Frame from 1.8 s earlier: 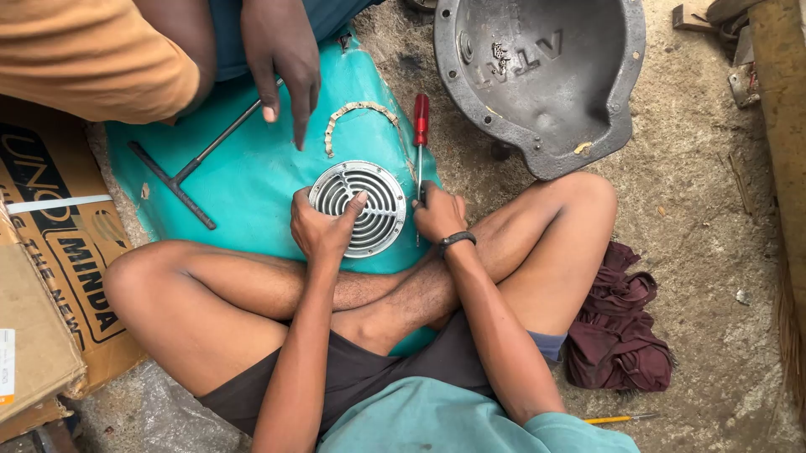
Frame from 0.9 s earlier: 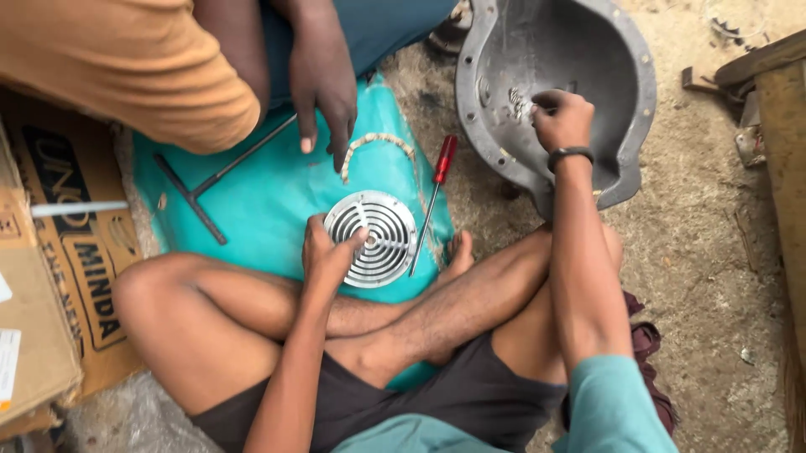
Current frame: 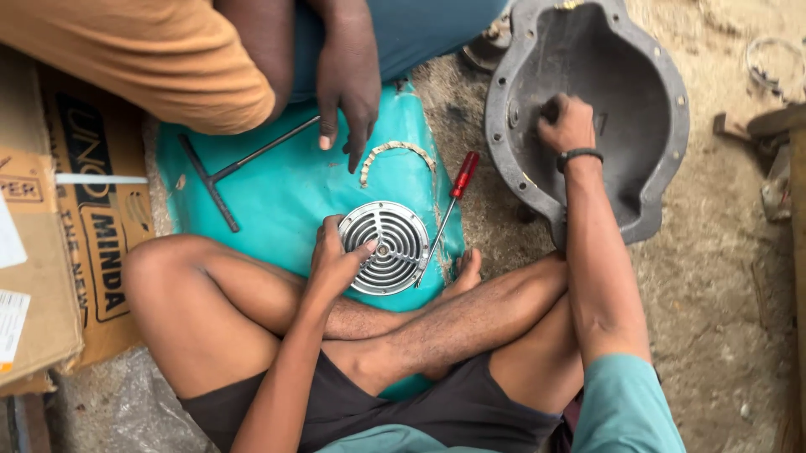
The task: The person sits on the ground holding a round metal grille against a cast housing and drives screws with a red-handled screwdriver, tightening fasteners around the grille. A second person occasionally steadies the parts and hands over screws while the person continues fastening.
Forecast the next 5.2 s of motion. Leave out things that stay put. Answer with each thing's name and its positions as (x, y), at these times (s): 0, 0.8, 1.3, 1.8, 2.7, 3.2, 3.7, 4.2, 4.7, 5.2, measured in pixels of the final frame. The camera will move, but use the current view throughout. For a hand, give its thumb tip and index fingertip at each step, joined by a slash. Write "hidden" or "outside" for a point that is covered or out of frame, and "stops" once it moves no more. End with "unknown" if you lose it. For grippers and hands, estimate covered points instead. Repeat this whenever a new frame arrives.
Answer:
left hand: (374, 243)/(344, 217) (370, 233)/(337, 212) (366, 238)/(352, 221) (349, 234)/(344, 225) (355, 225)/(343, 229) (350, 213)/(337, 236) (349, 216)/(337, 236) (339, 223)/(337, 252) (345, 223)/(336, 259) (337, 234)/(347, 254)
right hand: (543, 113)/(550, 105) (564, 111)/(562, 104) (550, 124)/(562, 124) (559, 128)/(570, 130) (354, 260)/(354, 251) (342, 281)/(333, 269) (357, 271)/(347, 251) (363, 263)/(356, 248) stops

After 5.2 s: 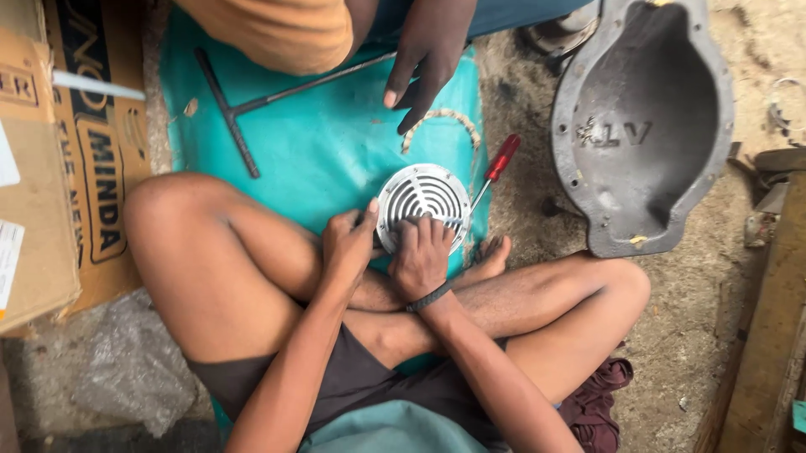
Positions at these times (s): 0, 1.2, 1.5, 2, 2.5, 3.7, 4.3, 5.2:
round metal grille: (423, 210) (423, 210) (423, 210) (423, 210) (423, 210) (423, 223) stops
left hand: (376, 202)/(381, 226) (378, 192)/(370, 218) (380, 194)/(370, 222) (380, 191)/(368, 219) (380, 186)/(370, 214) (381, 191)/(373, 211) stops
right hand: (403, 241)/(401, 224) (410, 236)/(411, 228) (408, 237)/(409, 232) (405, 240)/(408, 234) (404, 242)/(408, 237) (523, 216)/(515, 217) (475, 219)/(465, 245) (469, 236)/(456, 234)

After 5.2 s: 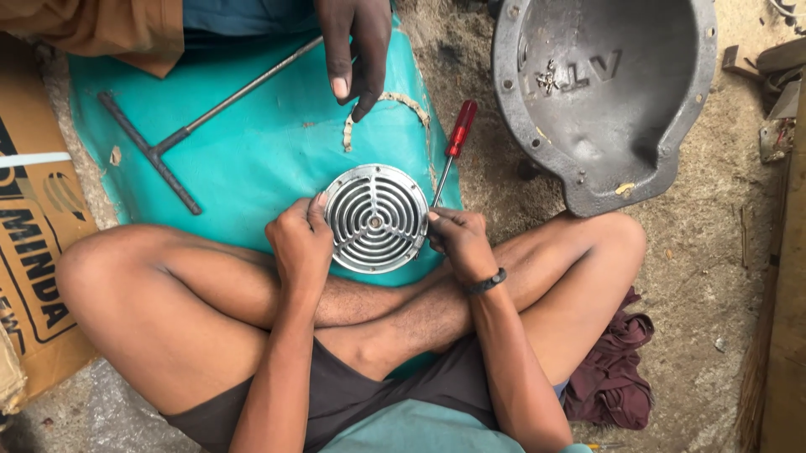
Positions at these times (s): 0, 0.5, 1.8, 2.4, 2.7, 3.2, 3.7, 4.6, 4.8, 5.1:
left hand: (319, 196)/(319, 209) (320, 191)/(321, 199) (322, 193)/(321, 187) (332, 198)/(323, 188) (311, 190)/(328, 195) (319, 211)/(325, 197) (324, 210)/(326, 192) (320, 219)/(328, 205) (322, 226)/(333, 211) (321, 222)/(331, 216)
right hand: (432, 215)/(419, 215) (424, 218)/(418, 212) (422, 220)/(414, 224) (423, 221)/(415, 223) (424, 224)/(418, 228) (425, 225)/(422, 236) (426, 225)/(418, 230) stops

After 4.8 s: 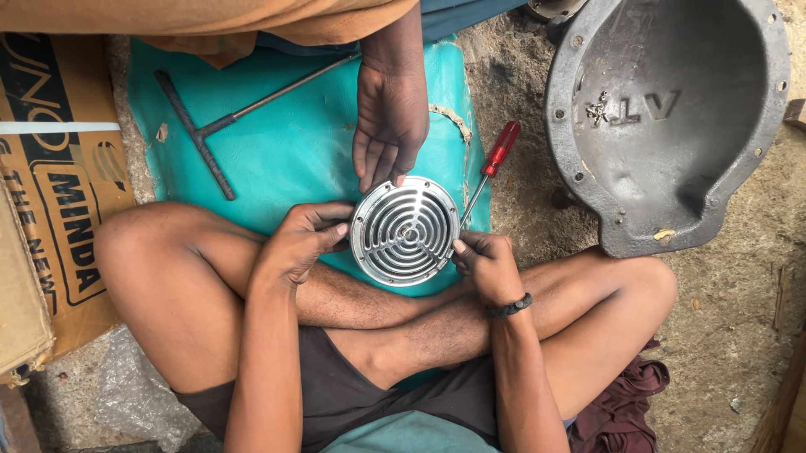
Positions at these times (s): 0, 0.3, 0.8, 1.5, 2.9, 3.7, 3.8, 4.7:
left hand: (349, 228)/(362, 214) (349, 223)/(360, 219) (352, 234)/(352, 228) (361, 235)/(358, 221) (360, 228)/(357, 214) (359, 224)/(351, 215) (360, 224)/(350, 212) (362, 230)/(353, 205)

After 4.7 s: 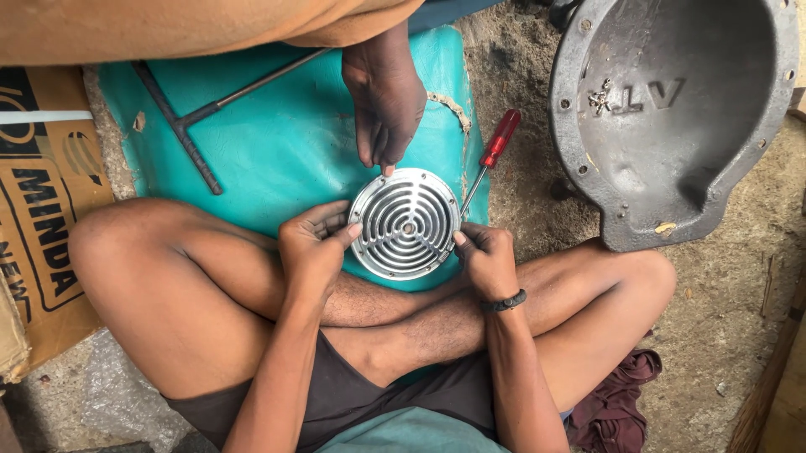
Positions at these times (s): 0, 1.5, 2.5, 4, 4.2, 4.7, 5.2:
right hand: (456, 234)/(454, 232) (387, 240)/(390, 226) (355, 225)/(346, 212) (355, 225)/(356, 218) (375, 210)/(371, 207) (358, 225)/(351, 216) (363, 220)/(350, 212)

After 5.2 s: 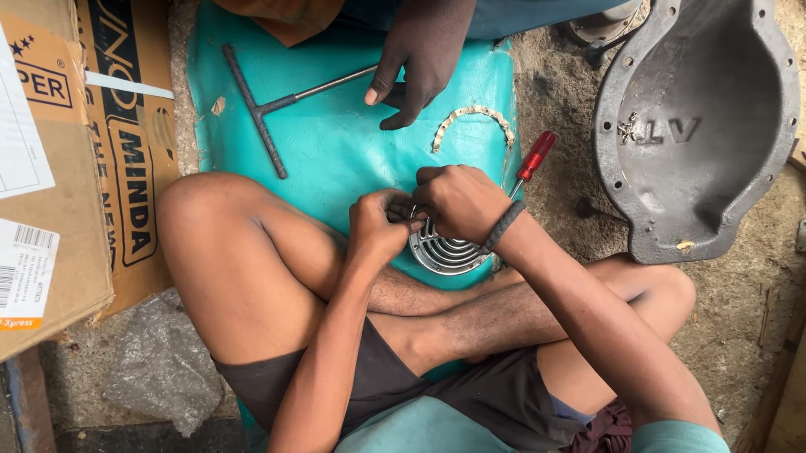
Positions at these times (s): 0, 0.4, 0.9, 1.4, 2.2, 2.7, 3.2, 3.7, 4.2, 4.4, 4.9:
red-handled screwdriver: (516, 186) (516, 186) (516, 186) (516, 186) (516, 186) (518, 193) (658, 281) (519, 258) (511, 257) (514, 253) (484, 255)
right hand: (430, 214)/(419, 206) (429, 209)/(421, 203) (434, 207)/(432, 201) (432, 212)/(422, 205) (486, 179)/(491, 175) (518, 179)/(532, 183) (620, 275)/(655, 260) (491, 247)/(499, 253) (488, 249)/(497, 247) (488, 242)/(495, 247) (463, 247)/(449, 232)

